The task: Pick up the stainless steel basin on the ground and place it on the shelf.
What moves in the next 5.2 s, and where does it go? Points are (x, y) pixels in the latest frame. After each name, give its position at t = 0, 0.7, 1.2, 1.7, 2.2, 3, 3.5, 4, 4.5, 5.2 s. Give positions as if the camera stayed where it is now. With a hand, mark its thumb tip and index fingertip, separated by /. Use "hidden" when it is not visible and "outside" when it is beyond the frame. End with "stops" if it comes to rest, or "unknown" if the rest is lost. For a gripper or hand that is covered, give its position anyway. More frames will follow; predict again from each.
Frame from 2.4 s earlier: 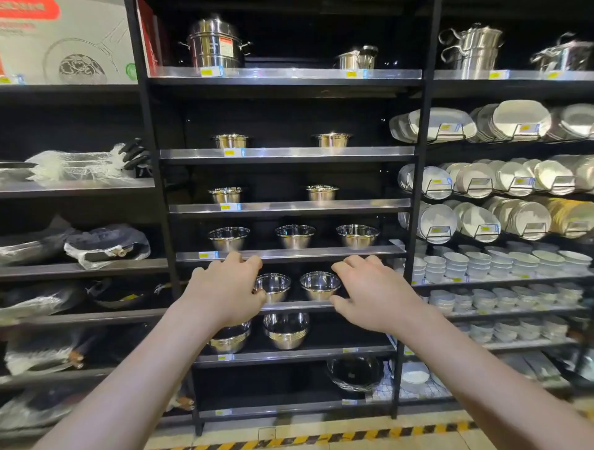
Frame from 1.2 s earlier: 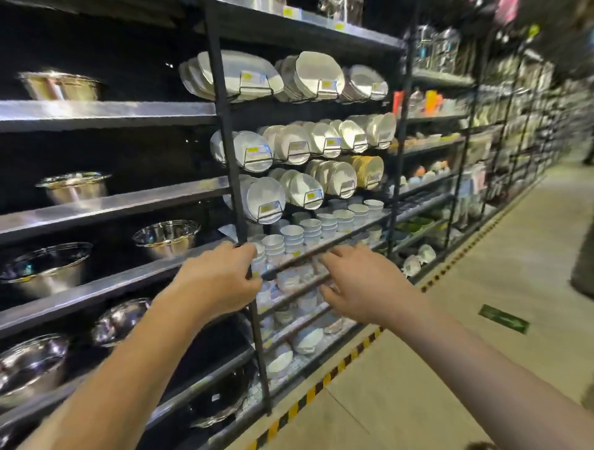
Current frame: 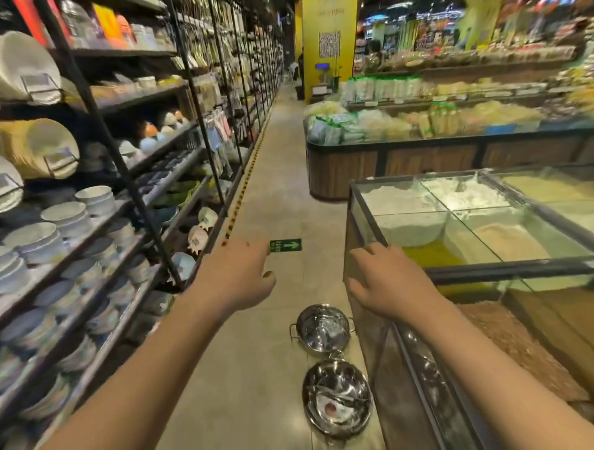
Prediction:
divided steel hot pot with sticker: (337, 397) (337, 397) (333, 399) (325, 425) (325, 413) (306, 269) (270, 280) outside hidden hidden
left hand: (276, 267)/(268, 248) (309, 387)/(306, 376) (312, 426)/(311, 417) (300, 428)/(296, 416) (304, 414)/(294, 397) (273, 261)/(264, 256) (229, 283)/(217, 280) outside unknown
right hand: (345, 277)/(352, 258) (338, 397)/(341, 391) (355, 428)/(357, 424) (354, 424)/(355, 417) (347, 415)/(361, 394) (339, 265)/(361, 248) (297, 265)/(319, 241) (156, 405)/(174, 348) outside unknown

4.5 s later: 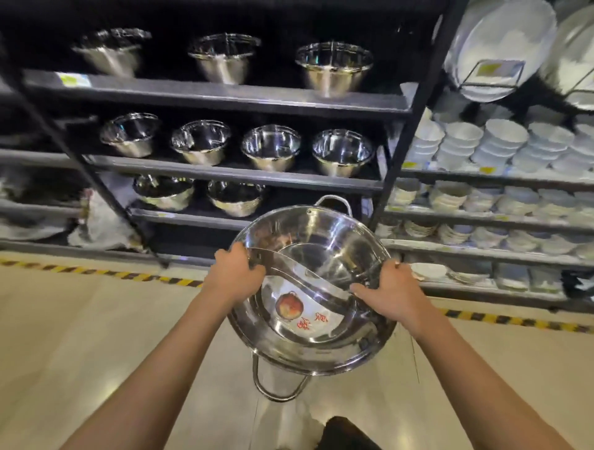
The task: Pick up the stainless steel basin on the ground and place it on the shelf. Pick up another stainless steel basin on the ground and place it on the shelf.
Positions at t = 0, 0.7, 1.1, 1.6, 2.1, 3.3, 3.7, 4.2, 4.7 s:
divided steel hot pot with sticker: (311, 289) (199, 242) (183, 235) (208, 248) (237, 269) (252, 244) (253, 241) (239, 229) hidden
left hand: (257, 265)/(246, 250) (146, 237)/(140, 232) (146, 216)/(145, 216) (180, 234)/(181, 231) (217, 261)/(216, 260) (232, 264)/(229, 260) (233, 254)/(230, 249) (231, 243)/(233, 237) (237, 170)/(242, 164)
right hand: (351, 283)/(384, 267) (227, 224)/(253, 211) (210, 227)/(236, 218) (226, 250)/(254, 245) (252, 272)/(270, 267) (254, 262)/(274, 258) (258, 260)/(272, 258) (248, 243)/(258, 240) (256, 176)/(277, 177)

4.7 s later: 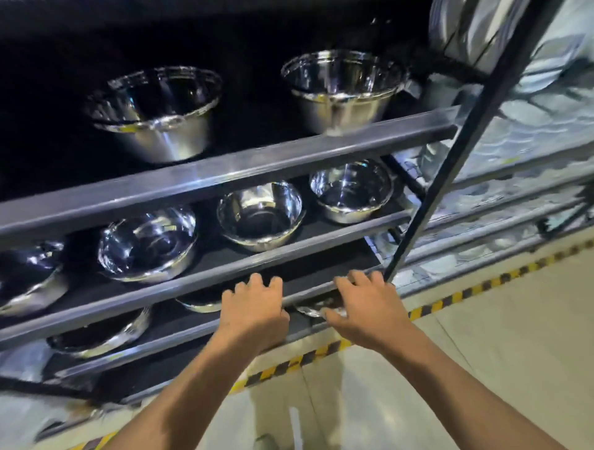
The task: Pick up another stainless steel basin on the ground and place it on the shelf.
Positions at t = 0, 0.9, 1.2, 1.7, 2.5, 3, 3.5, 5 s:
left hand: (281, 307)/(276, 286) outside outside outside outside outside outside outside
right hand: (321, 308)/(338, 287) outside outside outside outside outside outside outside

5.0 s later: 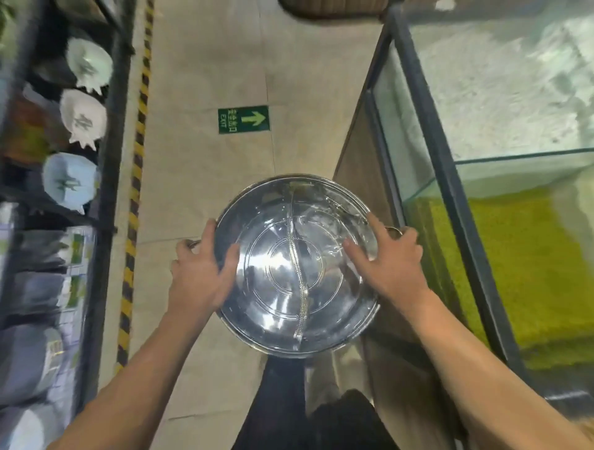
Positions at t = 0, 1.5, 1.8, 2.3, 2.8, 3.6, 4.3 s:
deep steel pot with glass lid: (297, 265) outside hidden hidden hidden hidden outside

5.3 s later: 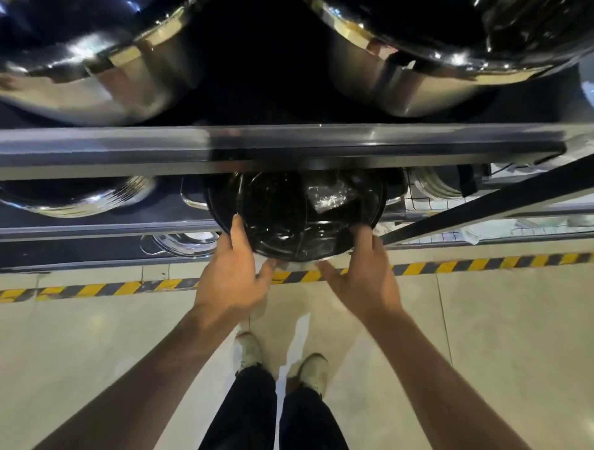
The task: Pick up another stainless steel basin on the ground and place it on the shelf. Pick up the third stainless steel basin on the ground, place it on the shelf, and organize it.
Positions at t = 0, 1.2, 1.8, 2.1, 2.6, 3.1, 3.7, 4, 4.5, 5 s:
deep steel pot with glass lid: (297, 212) (285, 174) stops
left hand: (270, 256)/(232, 211) (116, 357)/(92, 292) unknown
right hand: (318, 261)/(349, 231) (362, 344)/(353, 240) unknown

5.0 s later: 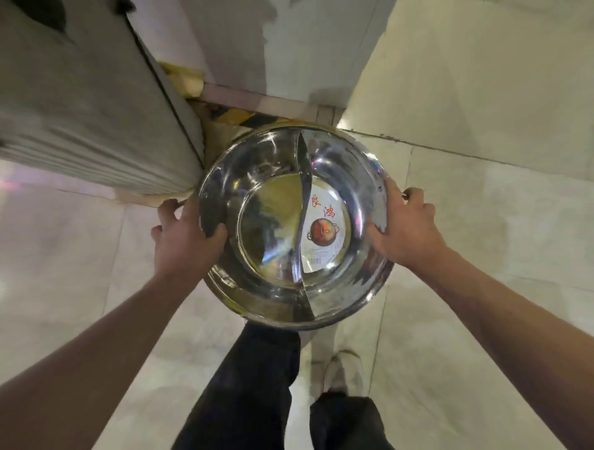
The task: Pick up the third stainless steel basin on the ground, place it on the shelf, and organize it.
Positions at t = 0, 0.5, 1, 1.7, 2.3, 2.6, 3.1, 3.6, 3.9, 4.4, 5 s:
wide divided steel basin with sticker: (295, 225) hidden hidden hidden hidden hidden hidden outside outside outside outside

